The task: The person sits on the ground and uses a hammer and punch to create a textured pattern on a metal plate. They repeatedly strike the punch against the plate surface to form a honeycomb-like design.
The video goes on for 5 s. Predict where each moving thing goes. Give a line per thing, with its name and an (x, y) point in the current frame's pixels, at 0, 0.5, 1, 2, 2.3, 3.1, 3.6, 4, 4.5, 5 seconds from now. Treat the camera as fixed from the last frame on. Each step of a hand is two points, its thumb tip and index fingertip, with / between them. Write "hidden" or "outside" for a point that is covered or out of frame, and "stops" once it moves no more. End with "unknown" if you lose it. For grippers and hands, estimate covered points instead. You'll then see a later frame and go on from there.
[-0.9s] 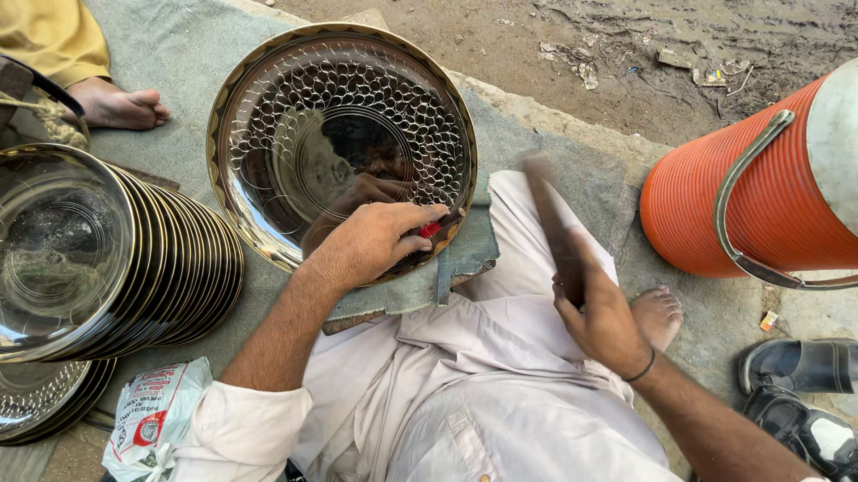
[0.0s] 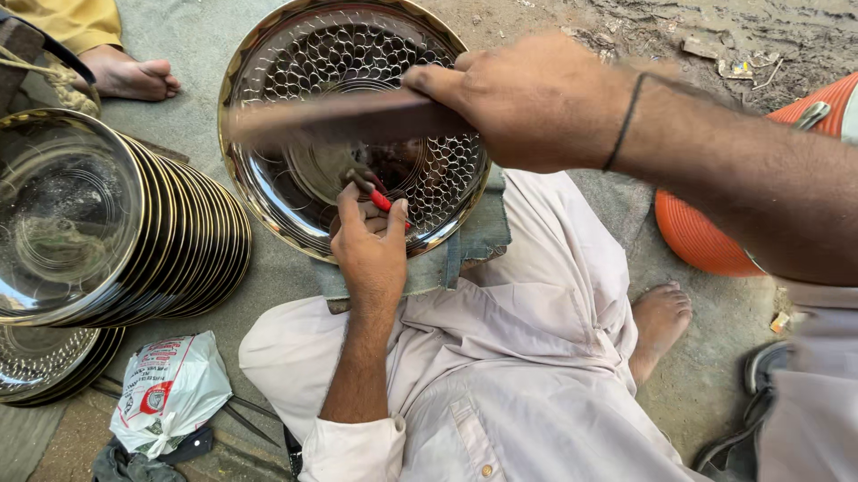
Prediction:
wooden striking stick: (389, 116) (543, 188) (570, 251) (453, 121) (487, 117) (554, 163) (591, 233) (561, 235) (506, 161) (390, 101)
metal punch with red grip: (378, 198) (444, 195) (450, 202) (385, 191) (387, 192) (435, 190) (444, 191) (459, 208) (410, 187) (366, 198)
left hand: (402, 204)/(364, 183) (449, 215)/(448, 168) (450, 222)/(461, 179) (408, 203)/(378, 177) (410, 201)/(377, 177) (441, 209)/(435, 165) (446, 213)/(458, 165) (445, 221)/(471, 190) (418, 214)/(403, 170) (391, 199)/(353, 182)
right hand: (472, 115)/(421, 78) (602, 253)/(582, 173) (584, 320)/(608, 256) (555, 181)/(512, 104) (550, 127)/(462, 88) (624, 238)/(603, 165) (594, 310)/(626, 247) (598, 301)/(617, 240) (591, 201)/(544, 130) (499, 118)/(416, 70)

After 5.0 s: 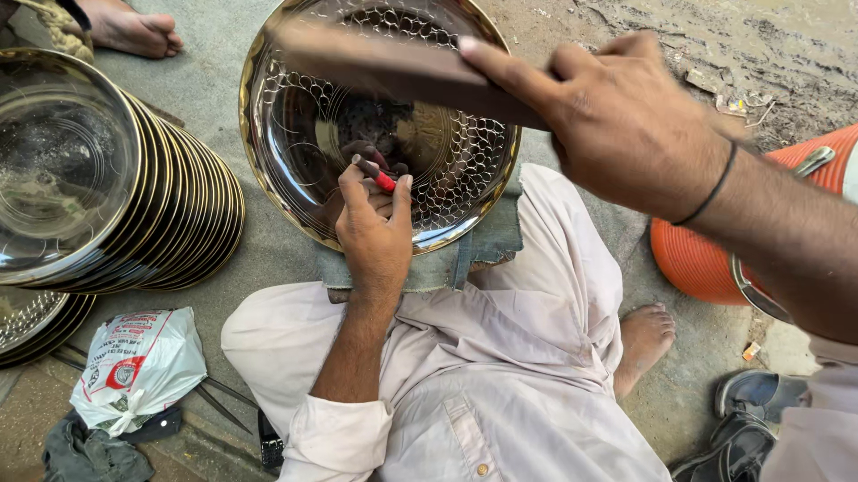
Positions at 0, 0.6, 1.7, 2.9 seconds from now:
wooden striking stick: (436, 78) (553, 114) (598, 138) (529, 112)
metal punch with red grip: (381, 178) (433, 161) (443, 170) (401, 144)
left hand: (406, 182)/(368, 160) (435, 185)/(425, 142) (441, 187)/(452, 140) (420, 161)/(392, 117)
right hand: (546, 112)/(469, 48) (630, 205)/(604, 105) (604, 238)/(612, 163) (577, 151)/(525, 73)

